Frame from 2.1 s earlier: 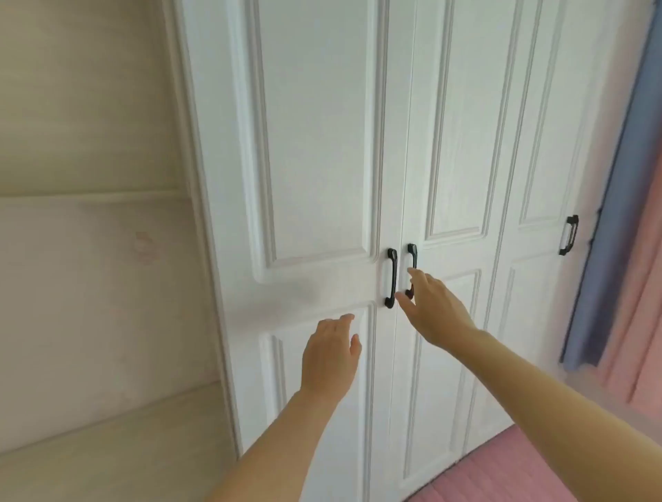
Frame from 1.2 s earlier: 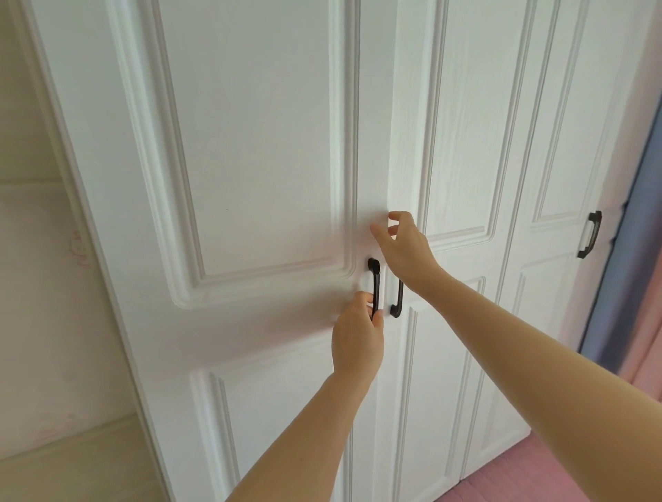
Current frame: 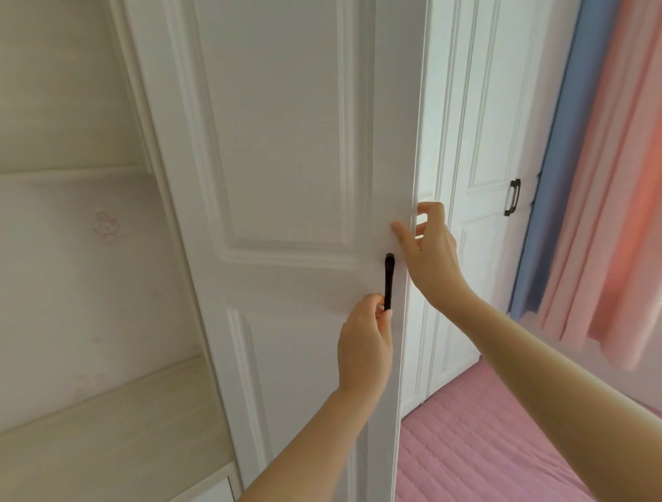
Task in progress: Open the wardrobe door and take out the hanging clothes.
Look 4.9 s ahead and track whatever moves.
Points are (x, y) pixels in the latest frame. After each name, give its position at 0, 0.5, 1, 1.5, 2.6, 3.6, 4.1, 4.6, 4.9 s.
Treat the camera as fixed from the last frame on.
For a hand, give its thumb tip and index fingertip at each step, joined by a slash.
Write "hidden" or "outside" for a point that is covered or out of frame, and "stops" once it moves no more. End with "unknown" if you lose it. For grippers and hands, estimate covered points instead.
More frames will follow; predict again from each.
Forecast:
white wardrobe door: (300, 248) (288, 291) (242, 289) (201, 297) (75, 230) stops
black drawstring pants on blue hanger: hidden hidden hidden (259, 400) (259, 400) (259, 400) (263, 359) (265, 344) (267, 339)
black garment on pink hanger: hidden hidden hidden (289, 441) (289, 441) (289, 441) (282, 314) (287, 306) (289, 302)
left hand: (384, 308)/(387, 303) (379, 411)/(333, 369) (282, 463)/(222, 387) outside/(131, 454) (309, 395)/(302, 355) (243, 277)/(234, 269) (269, 254)/(258, 253) (262, 238)/(256, 235) (260, 226)/(262, 228)
right hand: (397, 219)/(411, 211) (363, 285)/(376, 249) (234, 363)/(225, 285) (118, 417)/(131, 301) (351, 344)/(338, 319) (253, 256)/(261, 237) (282, 263)/(284, 246) (276, 243)/(277, 236) (276, 236)/(274, 235)

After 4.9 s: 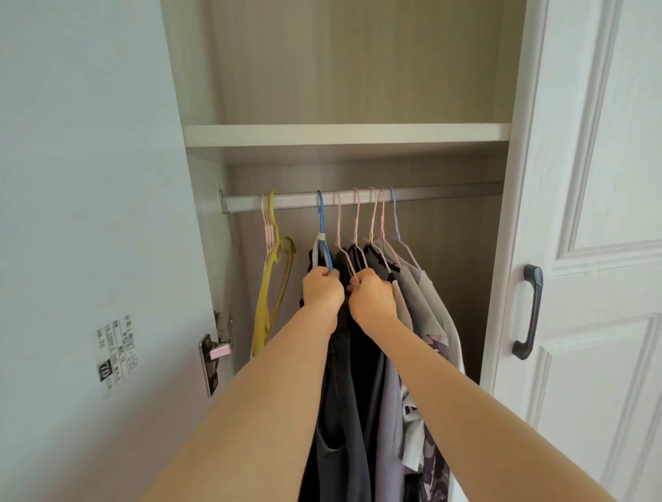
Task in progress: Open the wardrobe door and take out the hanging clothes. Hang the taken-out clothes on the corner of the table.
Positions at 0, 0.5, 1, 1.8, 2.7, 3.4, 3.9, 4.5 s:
black drawstring pants on blue hanger: (336, 414) (322, 411) (319, 422) outside outside hidden hidden hidden
black garment on pink hanger: (366, 383) (361, 382) (371, 390) outside hidden hidden hidden hidden
left hand: (335, 270)/(339, 272) (327, 251)/(332, 250) (332, 249)/(339, 249) (363, 345)/(414, 388) unknown
right hand: (356, 287)/(354, 284) (365, 265)/(358, 265) (376, 267)/(371, 268) (540, 438)/(488, 433) unknown

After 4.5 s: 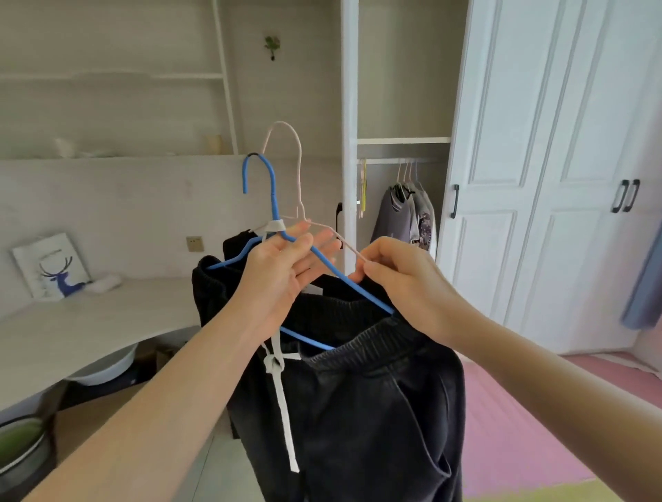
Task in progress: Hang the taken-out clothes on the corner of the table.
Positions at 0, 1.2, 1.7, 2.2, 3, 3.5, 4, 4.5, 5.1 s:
black drawstring pants on blue hanger: (346, 424) (98, 450) (124, 389) (133, 348) (56, 323) (14, 308) (14, 277) (40, 323) (62, 358)
black garment on pink hanger: (346, 321) (82, 365) (105, 314) (110, 280) (36, 252) (0, 239) outside (27, 264) (40, 302)
left hand: (310, 237)/(315, 222) (84, 309)/(94, 305) (96, 283)/(107, 278) (39, 282)/(42, 279) outside outside outside outside (22, 319)/(12, 310)
right hand: (367, 263)/(355, 275) (96, 331)/(111, 332) (106, 289)/(109, 296) (115, 266)/(122, 272) (54, 240)/(61, 241) (43, 228)/(49, 234) (33, 205)/(38, 209) (53, 252)/(58, 257) (65, 289)/(69, 291)

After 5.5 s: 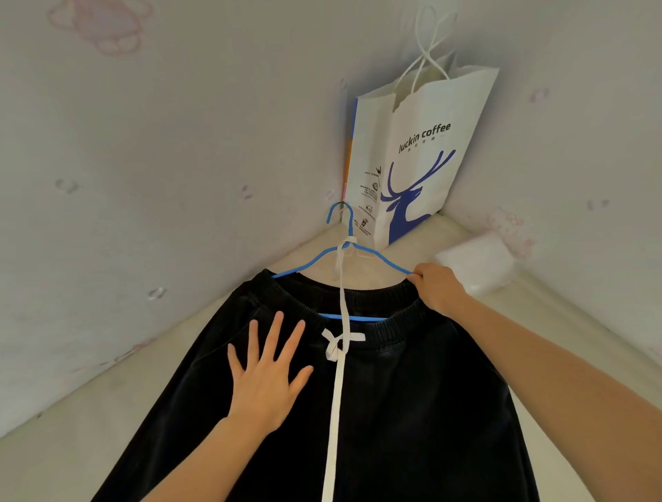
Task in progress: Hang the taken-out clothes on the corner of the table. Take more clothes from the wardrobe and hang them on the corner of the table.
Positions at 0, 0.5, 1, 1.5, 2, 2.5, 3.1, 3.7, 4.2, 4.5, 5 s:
black drawstring pants on blue hanger: (341, 414) (336, 421) (313, 450) (313, 450) (313, 450) (313, 450) (313, 450) (313, 450) (313, 450) hidden hidden
black garment on pink hanger: (362, 292) (364, 293) (353, 415) outside outside outside outside hidden hidden hidden hidden
left hand: (310, 365)/(296, 320) (312, 355)/(302, 311) (305, 376)/(298, 331) outside/(297, 466) outside unknown
right hand: (410, 272)/(417, 286) (411, 279)/(419, 281) (405, 340)/(419, 305) outside/(412, 478) outside unknown

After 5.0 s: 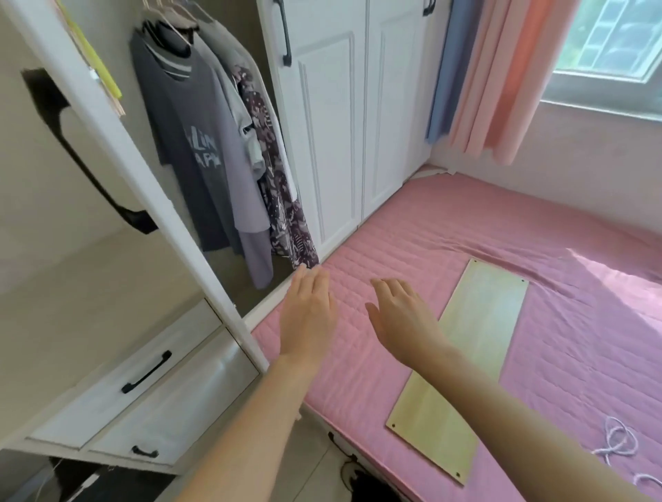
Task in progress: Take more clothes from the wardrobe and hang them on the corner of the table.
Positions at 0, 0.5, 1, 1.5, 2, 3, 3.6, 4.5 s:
purple printed T-shirt on pink hanger: (207, 155) (207, 155) (207, 155) (207, 155) (222, 105) (192, 86) (225, 103) (324, 262)
white striped-sleeve T-shirt on pink hanger: (246, 129) (246, 129) (246, 129) (246, 129) (238, 132) (217, 131) (253, 140) (336, 251)
left hand: (323, 294)/(322, 276) (289, 172)/(280, 159) (244, 112)/(236, 100) (219, 72)/(207, 60) (180, 60)/(169, 43) (132, 7)/(138, 13) (151, 24)/(166, 27) (243, 127)/(261, 134)
right hand: (369, 305)/(375, 284) (342, 182)/(340, 169) (274, 91)/(268, 82) (222, 50)/(213, 38) (207, 52)/(196, 30) (162, 19)/(157, 17) (201, 33)/(191, 25) (308, 117)/(293, 111)

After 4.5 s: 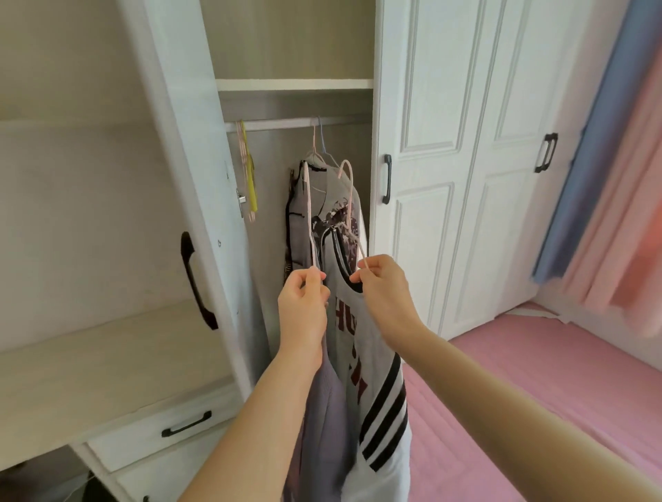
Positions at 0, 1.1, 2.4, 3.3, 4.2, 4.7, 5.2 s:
purple printed T-shirt on pink hanger: (321, 419) hidden hidden hidden outside outside hidden
white striped-sleeve T-shirt on pink hanger: (372, 388) outside hidden hidden outside outside outside
left hand: (312, 268)/(325, 274) outside unknown
right hand: (367, 269)/(357, 261) outside unknown

